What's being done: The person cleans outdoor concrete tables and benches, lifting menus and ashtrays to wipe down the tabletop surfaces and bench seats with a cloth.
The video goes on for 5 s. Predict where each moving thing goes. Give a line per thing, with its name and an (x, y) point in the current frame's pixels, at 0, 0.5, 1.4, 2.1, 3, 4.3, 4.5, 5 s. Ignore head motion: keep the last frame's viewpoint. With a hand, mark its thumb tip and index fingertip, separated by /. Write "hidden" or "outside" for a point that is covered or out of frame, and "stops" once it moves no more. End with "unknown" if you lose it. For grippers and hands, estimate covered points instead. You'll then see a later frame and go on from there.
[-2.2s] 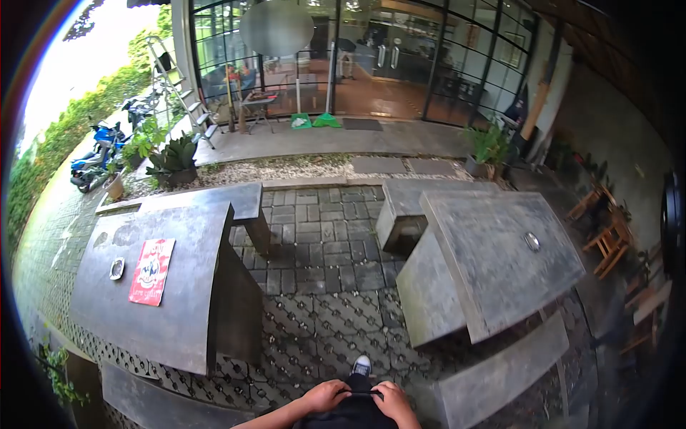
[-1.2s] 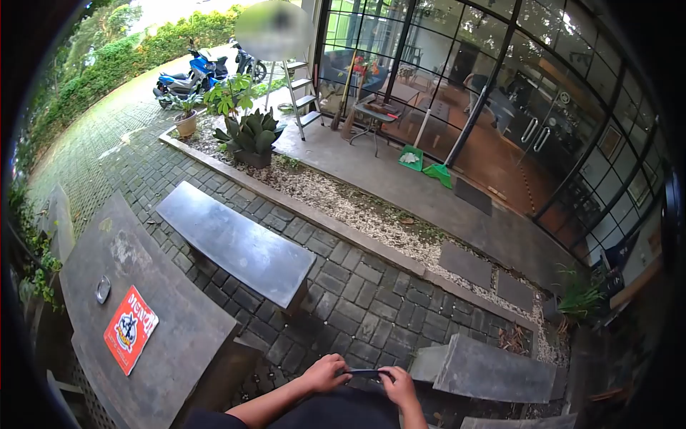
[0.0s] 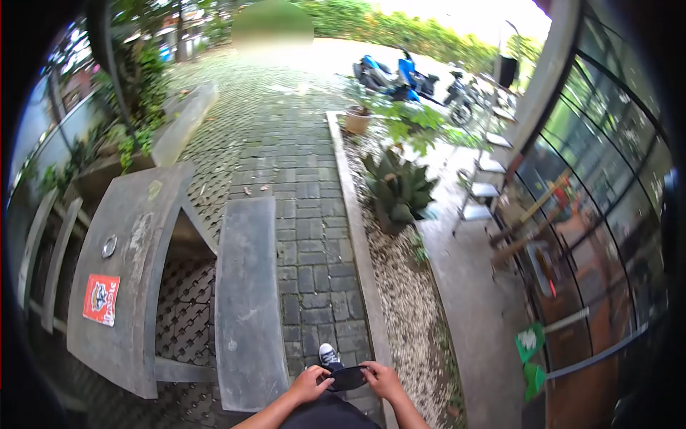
gray cloth with black trim: (346, 378) (291, 276) (259, 276) (240, 384) (230, 264) (276, 411) (288, 411) (278, 299)
left hand: (333, 381)/(330, 375) (290, 288)/(285, 288) (273, 321)/(255, 342) (274, 345)/(282, 383) (282, 357)/(280, 394) (327, 359)/(336, 359) (321, 366)/(327, 372) (271, 325)/(266, 331)
right hand: (363, 371)/(362, 366) (311, 269)/(306, 267) (262, 276)/(247, 264) (235, 390)/(216, 381) (226, 267)/(213, 257) (280, 418)/(261, 420) (300, 404)/(288, 416) (289, 295)/(277, 302)

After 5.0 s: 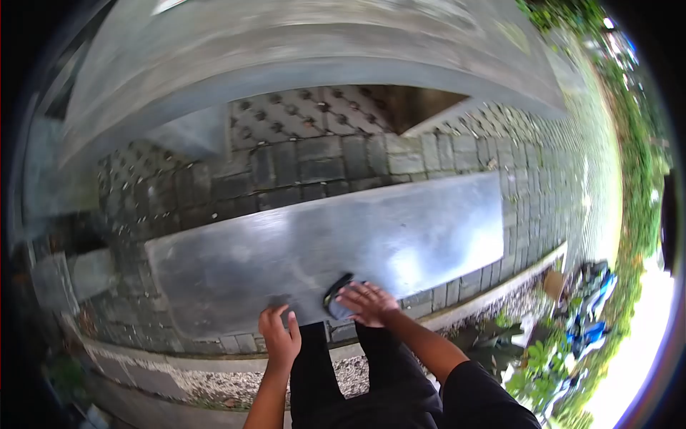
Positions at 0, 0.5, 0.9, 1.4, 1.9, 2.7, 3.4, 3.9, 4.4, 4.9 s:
gray cloth with black trim: (343, 298) (487, 250) (462, 193) (256, 238) (210, 350) (171, 371) (136, 388) (56, 327) hidden hidden
left hand: (293, 317)/(282, 308) (365, 288)/(354, 286) (366, 287)/(355, 286) (368, 293)/(366, 281) (261, 378)/(267, 381) outside/(243, 422) (137, 401)/(133, 398) (60, 339)/(56, 332) unknown
right hand: (351, 318)/(339, 297) (486, 237)/(501, 230) (453, 177)/(467, 162) (234, 236)/(234, 206) (214, 356)/(214, 353) (255, 411)/(257, 398) (130, 372)/(130, 362) (53, 320)/(55, 311) unknown

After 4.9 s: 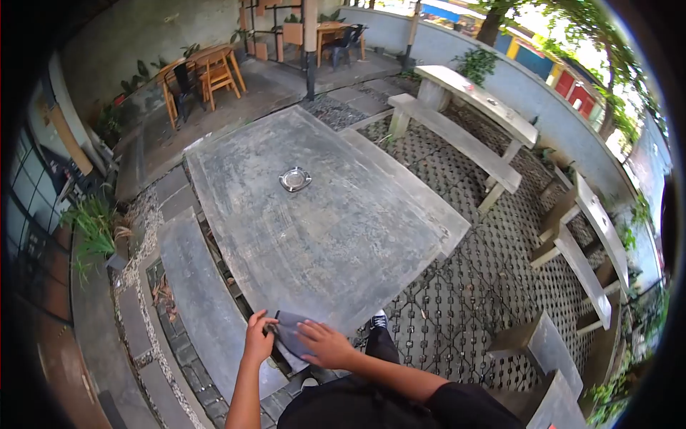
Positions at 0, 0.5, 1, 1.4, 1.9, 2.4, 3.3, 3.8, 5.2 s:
gray cloth with black trim: (297, 335) (435, 223) (410, 223) (414, 214) (306, 150) (239, 139) (249, 160) (267, 163) (226, 201)
shiny metal ashtray: (295, 179) (295, 179) (295, 179) (295, 178) (273, 221) (276, 231) (273, 225) stops
left hand: (267, 333)/(274, 321) (295, 337)/(284, 322) (306, 241)/(290, 233) (285, 192)/(267, 193) (268, 245)/(258, 240) (271, 250)/(262, 245) (269, 247)/(262, 241) stops
right hand: (304, 356)/(297, 335) (438, 227)/(439, 217) (412, 239)/(409, 222) (409, 229)/(408, 215) (300, 162)/(300, 150) (243, 150)/(237, 147) (252, 168)/(246, 165) (265, 170)/(264, 165) (220, 210)/(217, 197)

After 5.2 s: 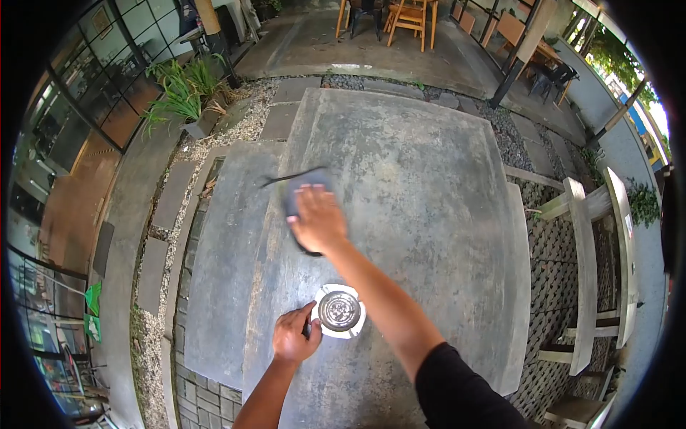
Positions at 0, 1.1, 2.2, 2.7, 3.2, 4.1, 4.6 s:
gray cloth with black trim: (309, 206) (380, 237) (375, 321) (264, 375) (482, 393) (467, 420) (499, 423)
shiny metal ashtray: (339, 311) (290, 319) (397, 270) (410, 252) (410, 244) (411, 254) (411, 254)
left hand: (315, 321)/(314, 305) (267, 334)/(250, 316) (368, 277)/(363, 264) (389, 256)/(380, 244) (381, 247)/(372, 242) (302, 387)/(294, 374) outside/(371, 428)
right hand: (292, 216)/(301, 189) (361, 242)/(379, 217) (348, 334)/(369, 312) (278, 386)/(271, 367) (483, 390)/(506, 376) outside/(463, 414) outside/(504, 424)

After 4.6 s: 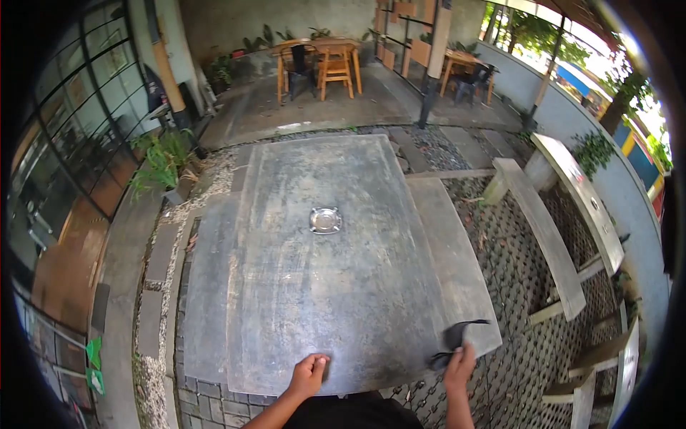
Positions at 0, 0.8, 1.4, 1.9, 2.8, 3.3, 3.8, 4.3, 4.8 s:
gray cloth with black trim: (456, 342) outside outside (134, 387) (125, 286) (159, 291) (207, 312) (223, 297) (244, 200)
left hand: (325, 360)/(326, 358) outside outside (134, 399)/(132, 397) (118, 290)/(120, 287) (158, 275)/(162, 275) (198, 277)/(210, 279) (209, 243)/(217, 217) (216, 237)/(215, 219)
right hand: (458, 350)/(462, 342) (247, 426)/(239, 426) (184, 423)/(180, 422) (137, 373)/(135, 372) (128, 291)/(131, 288) (157, 307)/(161, 309) (179, 307)/(188, 313) (227, 291)/(237, 301) (244, 192)/(254, 191)

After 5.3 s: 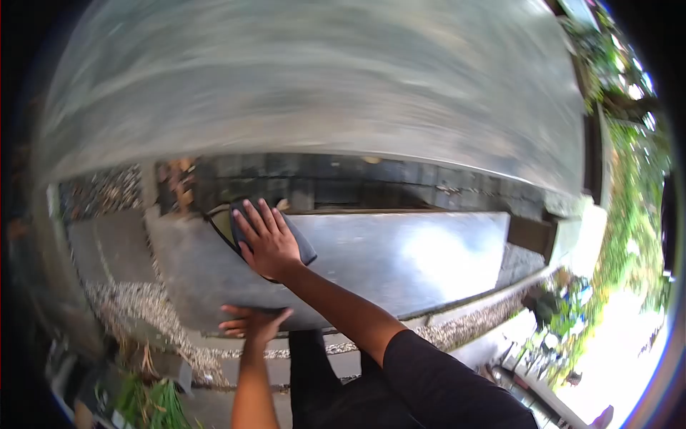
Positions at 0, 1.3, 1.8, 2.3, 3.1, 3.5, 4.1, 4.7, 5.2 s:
gray cloth with black trim: (260, 236) (250, 249) (230, 296) (480, 263) (369, 290) (202, 317) (181, 304) (206, 313) (257, 318)
left hand: (290, 311)/(221, 312) (287, 303)/(223, 305) (261, 356)/(268, 361) (379, 299)/(369, 299) (351, 301)/(350, 297) (226, 366)/(239, 377) (247, 365)/(233, 360) (251, 359)/(235, 355) (269, 349)/(248, 342)
right hand: (243, 244)/(238, 210) (231, 255)/(234, 222) (225, 316)/(208, 294) (474, 260)/(489, 248) (351, 305)/(360, 281) (200, 333)/(182, 318) (185, 318)/(166, 307) (199, 336)/(182, 323) (249, 341)/(230, 328)

